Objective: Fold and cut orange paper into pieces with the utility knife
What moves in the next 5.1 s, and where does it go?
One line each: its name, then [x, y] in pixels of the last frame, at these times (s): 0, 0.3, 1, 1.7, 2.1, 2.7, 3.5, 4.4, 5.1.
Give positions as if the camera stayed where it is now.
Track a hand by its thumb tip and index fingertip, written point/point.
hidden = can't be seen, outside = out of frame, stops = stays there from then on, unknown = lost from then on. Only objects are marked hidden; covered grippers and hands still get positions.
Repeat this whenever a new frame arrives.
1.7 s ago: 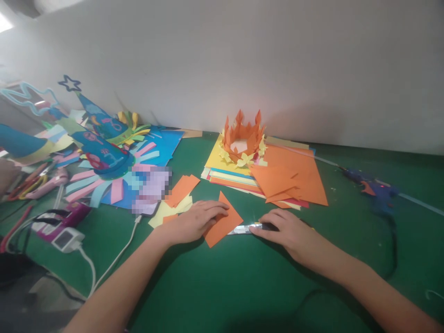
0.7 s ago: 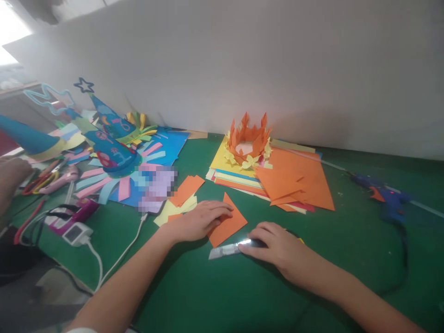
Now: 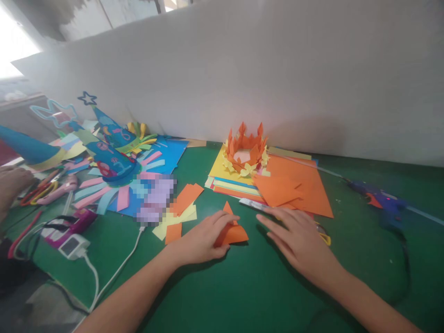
orange paper square: [231, 229] [220, 219] [222, 215] [230, 216] [232, 223] [233, 229] [243, 239] [248, 241] [251, 242]
left hand: [226, 246]/[241, 221] [211, 216]/[214, 203] [230, 234]/[224, 200] [230, 209]/[234, 208] [231, 215]/[235, 213] [233, 224]/[232, 213] [241, 231]/[245, 225] [249, 241]/[241, 229] [244, 231]/[241, 230]
right hand: [270, 231]/[258, 218] [251, 269]/[233, 249] [242, 248]/[230, 227] [252, 233]/[236, 224] [255, 236]/[240, 232] [257, 239]/[242, 237] [257, 225]/[257, 229] [248, 246]/[244, 239] [248, 241]/[247, 241]

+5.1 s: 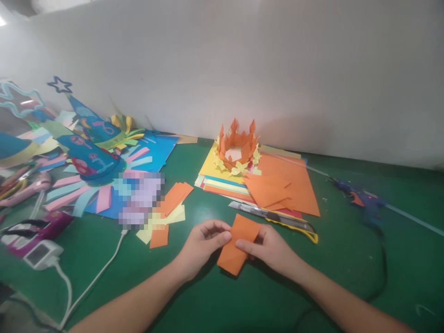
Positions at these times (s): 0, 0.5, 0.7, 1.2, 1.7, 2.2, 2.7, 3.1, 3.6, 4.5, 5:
orange paper square: [239, 244] [239, 244] [238, 245] [236, 243] [236, 245] [236, 245] [234, 238] [234, 240] [233, 237] [233, 234] [235, 232]
left hand: [232, 233]/[229, 231] [234, 235]/[231, 233] [233, 235]/[231, 232] [228, 233]/[231, 235] [227, 234]/[235, 231] [227, 234]/[235, 230] [223, 231]/[231, 226] [224, 231]/[231, 225] [223, 228]/[230, 223] [222, 228]/[226, 221] [219, 221]/[223, 208]
right hand: [235, 244]/[235, 242] [235, 243]/[235, 242] [234, 242]/[234, 242] [239, 228]/[243, 235] [239, 230]/[244, 238] [239, 228]/[244, 237] [235, 234]/[241, 245] [236, 233]/[250, 258] [235, 237]/[249, 260] [233, 245]/[252, 267] [235, 243]/[251, 264]

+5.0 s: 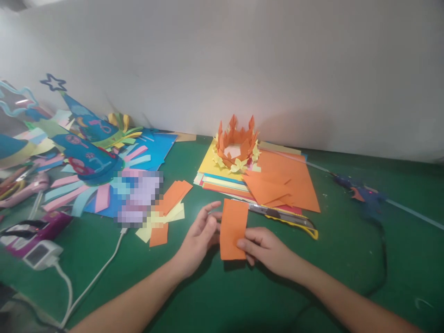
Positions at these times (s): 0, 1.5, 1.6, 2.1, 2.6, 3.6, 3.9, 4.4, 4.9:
orange paper square: [234, 229] [229, 227] [229, 227] [225, 230] [227, 221] [227, 233] [230, 242] [231, 251] [224, 245]
left hand: [218, 219]/[222, 206] [222, 224]/[222, 209] [223, 224]/[222, 211] [215, 215]/[211, 210] [205, 206]/[199, 202] [222, 230]/[223, 214] [225, 246]/[236, 224] [230, 243]/[234, 228] [161, 189]/[152, 181]
right hand: [234, 240]/[251, 261] [240, 225]/[244, 245] [240, 225]/[244, 239] [244, 223]/[232, 219] [248, 221]/[237, 210] [242, 245]/[235, 249] [236, 239]/[241, 242] [249, 270]/[240, 265] [239, 263]/[235, 260]

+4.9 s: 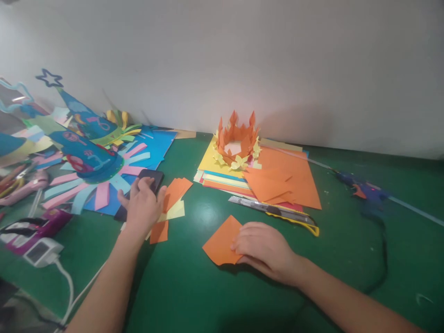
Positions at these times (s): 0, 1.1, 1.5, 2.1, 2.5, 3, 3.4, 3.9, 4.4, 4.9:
orange paper square: [225, 242] [228, 243] [225, 242] [231, 232] [231, 233] [231, 237] [232, 238] [233, 232] [236, 227] [236, 227]
left hand: [161, 187]/[151, 178] [223, 242]/[221, 203] [212, 235]/[228, 218] [233, 233]/[238, 234] [230, 233]/[233, 227] [229, 225]/[224, 225] [229, 228]/[225, 228] [226, 221]/[222, 222] [223, 219]/[222, 222] [225, 217]/[222, 219]
right hand: [239, 260]/[235, 257] [242, 258]/[232, 256] [238, 248]/[231, 247] [238, 229]/[246, 237] [239, 228]/[242, 232] [237, 229]/[242, 224] [239, 225]/[240, 221] [242, 225]/[245, 203] [235, 230]/[230, 227] [236, 226]/[234, 229]

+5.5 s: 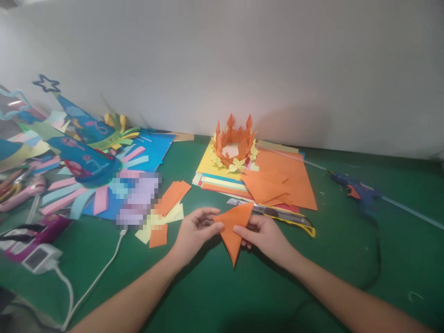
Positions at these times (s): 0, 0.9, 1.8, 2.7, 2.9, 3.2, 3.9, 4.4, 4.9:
orange paper square: [234, 228] [228, 222] [226, 221] [224, 219] [222, 216] [218, 212] [224, 220] [230, 235] [225, 231]
left hand: [224, 223]/[219, 213] [221, 218]/[212, 223] [218, 218]/[221, 215] [227, 234]/[216, 211] [227, 233]/[215, 208] [224, 228]/[212, 206] [229, 235]/[221, 210] [227, 250]/[232, 221] [219, 245]/[221, 207]
right hand: [232, 228]/[229, 226] [233, 229]/[241, 239] [229, 230]/[234, 245] [226, 238]/[241, 259] [226, 242]/[232, 259] [228, 238]/[226, 255] [225, 250]/[238, 263] [242, 215]/[248, 236] [246, 223]/[243, 207]

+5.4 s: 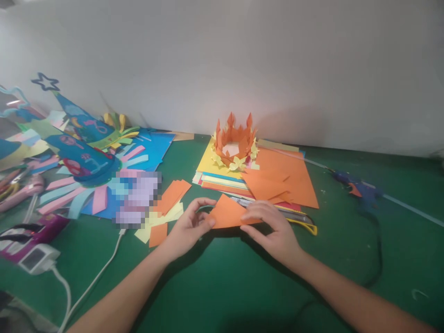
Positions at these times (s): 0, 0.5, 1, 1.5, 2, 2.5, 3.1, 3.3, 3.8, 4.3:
orange paper square: [228, 214] [229, 227] [226, 228] [229, 235] [228, 232] [226, 237] [230, 229] [232, 231] [232, 241] [233, 249]
left hand: [216, 219]/[214, 205] [222, 230]/[219, 221] [222, 225]/[219, 219] [225, 230]/[223, 225] [226, 230]/[225, 229] [226, 232]/[227, 232] [224, 230]/[226, 231] [226, 233]/[229, 233] [228, 238]/[231, 239] [231, 243]/[230, 248]
right hand: [243, 224]/[244, 223] [242, 224]/[240, 223] [238, 229]/[232, 215] [238, 234]/[235, 220] [236, 232]/[237, 227] [235, 232]/[236, 232] [236, 233]/[239, 231] [236, 231]/[236, 234] [236, 237]/[232, 240] [237, 241]/[237, 248]

